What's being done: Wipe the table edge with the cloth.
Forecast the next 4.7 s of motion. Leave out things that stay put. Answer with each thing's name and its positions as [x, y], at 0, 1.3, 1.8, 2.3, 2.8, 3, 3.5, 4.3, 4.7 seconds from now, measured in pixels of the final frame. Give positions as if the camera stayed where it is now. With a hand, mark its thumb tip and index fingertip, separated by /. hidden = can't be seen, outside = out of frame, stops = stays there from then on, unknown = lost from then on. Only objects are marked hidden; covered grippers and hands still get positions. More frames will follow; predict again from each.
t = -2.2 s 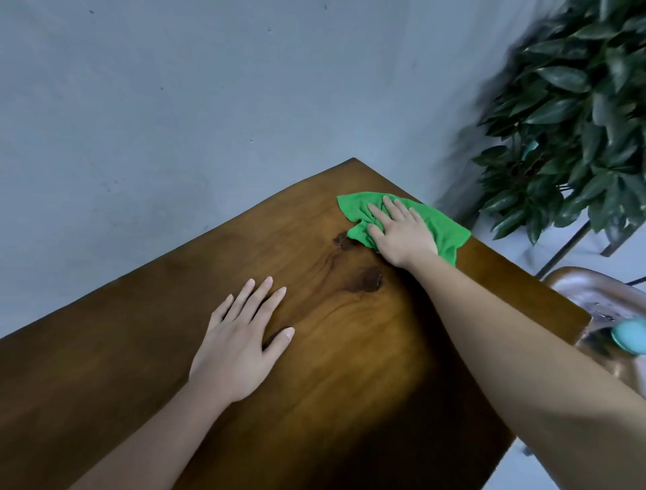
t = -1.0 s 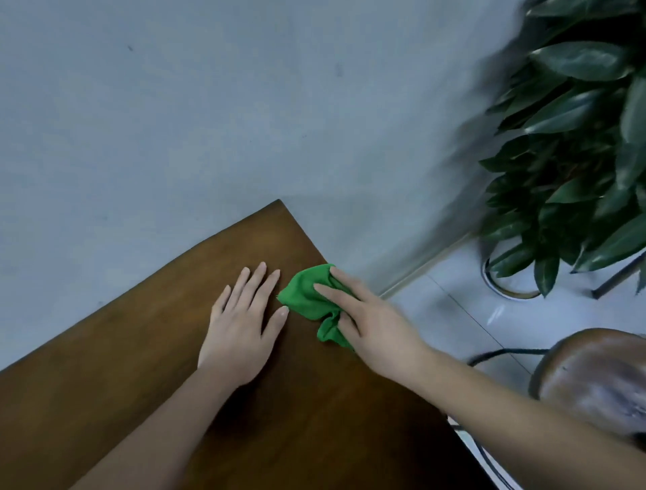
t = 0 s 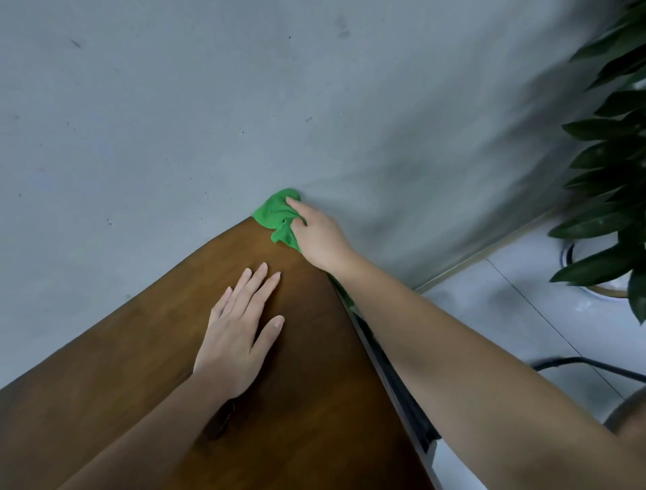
green cloth: [280, 215] [317, 297] [391, 459] [343, 352] outside outside outside outside outside
left hand: [280, 309]/[276, 270] [281, 303]/[275, 265] [309, 372]/[298, 316] [309, 379]/[299, 322] [317, 402]/[311, 332] [330, 440]/[330, 360] outside outside outside
right hand: [299, 219]/[292, 202] [336, 306]/[326, 268] [413, 478]/[394, 419] [357, 360]/[346, 317] outside outside outside outside outside

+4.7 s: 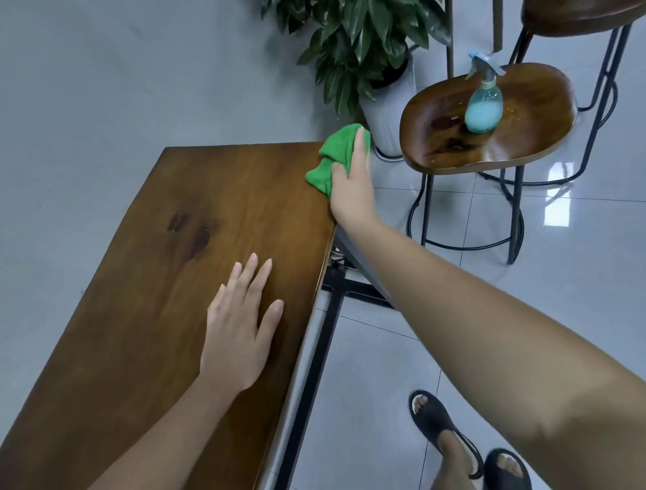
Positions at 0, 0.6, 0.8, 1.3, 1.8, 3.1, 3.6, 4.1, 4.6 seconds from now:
green cloth: [340, 157] [294, 328] [305, 275] [327, 211] outside outside outside outside outside
left hand: [277, 294]/[267, 259] [264, 293]/[264, 261] [264, 292]/[265, 259] [264, 298]/[266, 258] [220, 425]/[232, 371] outside outside outside outside
right hand: [341, 168]/[363, 130] [286, 356]/[315, 314] [305, 286]/[335, 245] [321, 229]/[344, 192] outside outside outside outside outside

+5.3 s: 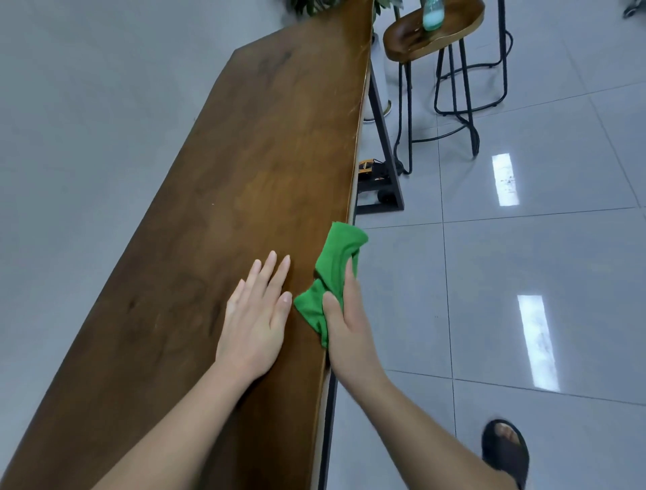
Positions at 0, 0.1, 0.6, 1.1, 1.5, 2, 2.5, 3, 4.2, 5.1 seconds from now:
green cloth: [331, 278] [320, 335] [300, 437] [317, 361] outside [309, 370] outside [298, 420] outside hidden
left hand: [287, 288]/[285, 255] [278, 314]/[279, 277] [270, 356]/[272, 308] [268, 388]/[271, 336] [240, 482]/[245, 417] outside outside outside outside unknown
right hand: [328, 293]/[347, 255] [314, 355]/[337, 310] [295, 452]/[325, 391] [311, 384]/[336, 336] outside [310, 387]/[336, 337] outside [300, 439]/[329, 381] outside unknown

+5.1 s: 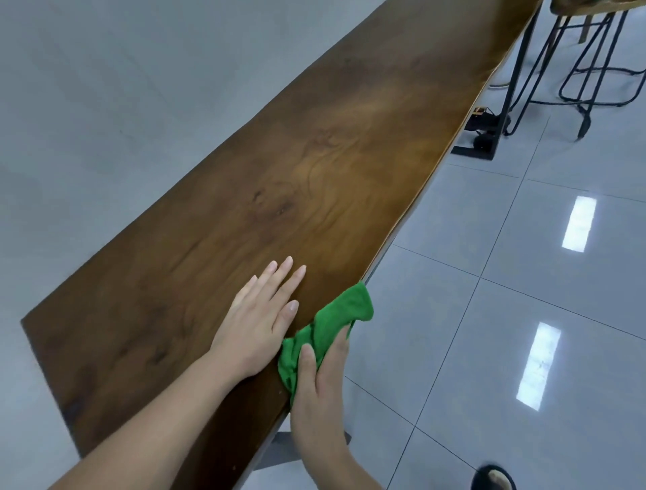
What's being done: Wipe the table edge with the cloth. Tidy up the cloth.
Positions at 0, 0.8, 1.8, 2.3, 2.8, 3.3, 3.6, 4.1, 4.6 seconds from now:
green cloth: [323, 329] [306, 357] [305, 360] outside outside outside outside outside outside
left hand: [293, 297]/[302, 265] [247, 353]/[257, 314] [184, 443]/[200, 379] [187, 426]/[201, 376] [168, 444]/[196, 411] outside/[50, 474] outside outside outside
right hand: [311, 338]/[349, 308] [292, 371]/[333, 336] [292, 378]/[329, 342] outside/[243, 479] outside outside outside/[58, 481] [83, 487]/[89, 455] [139, 408]/[148, 369]

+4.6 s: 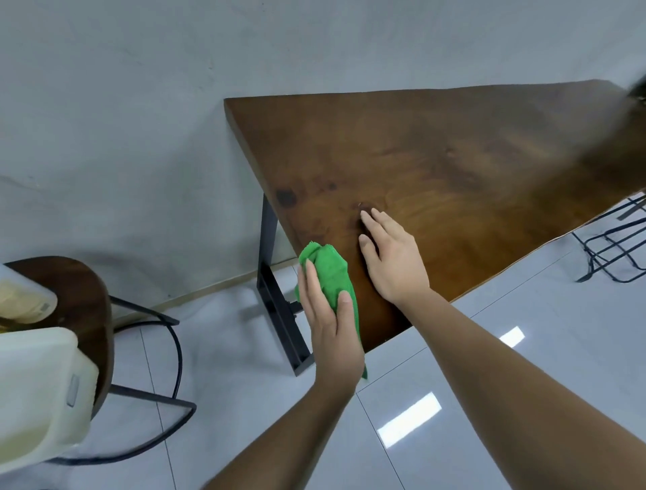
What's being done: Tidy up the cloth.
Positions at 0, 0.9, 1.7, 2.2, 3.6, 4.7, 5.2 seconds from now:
green cloth: [331, 281] [243, 115] [287, 206] [329, 287] [258, 155] [344, 257] [416, 251]
left hand: [335, 291]/[307, 259] [245, 117]/[225, 97] [300, 219]/[271, 197] [343, 300]/[315, 269] [270, 158]/[244, 140] [391, 275]/[373, 249] [441, 272]/[433, 235]
right hand: [366, 233]/[368, 212] [362, 230]/[366, 213] [362, 230]/[368, 214] [371, 232]/[369, 215] [366, 229]/[365, 217] [375, 237]/[354, 231] [477, 246]/[483, 252]

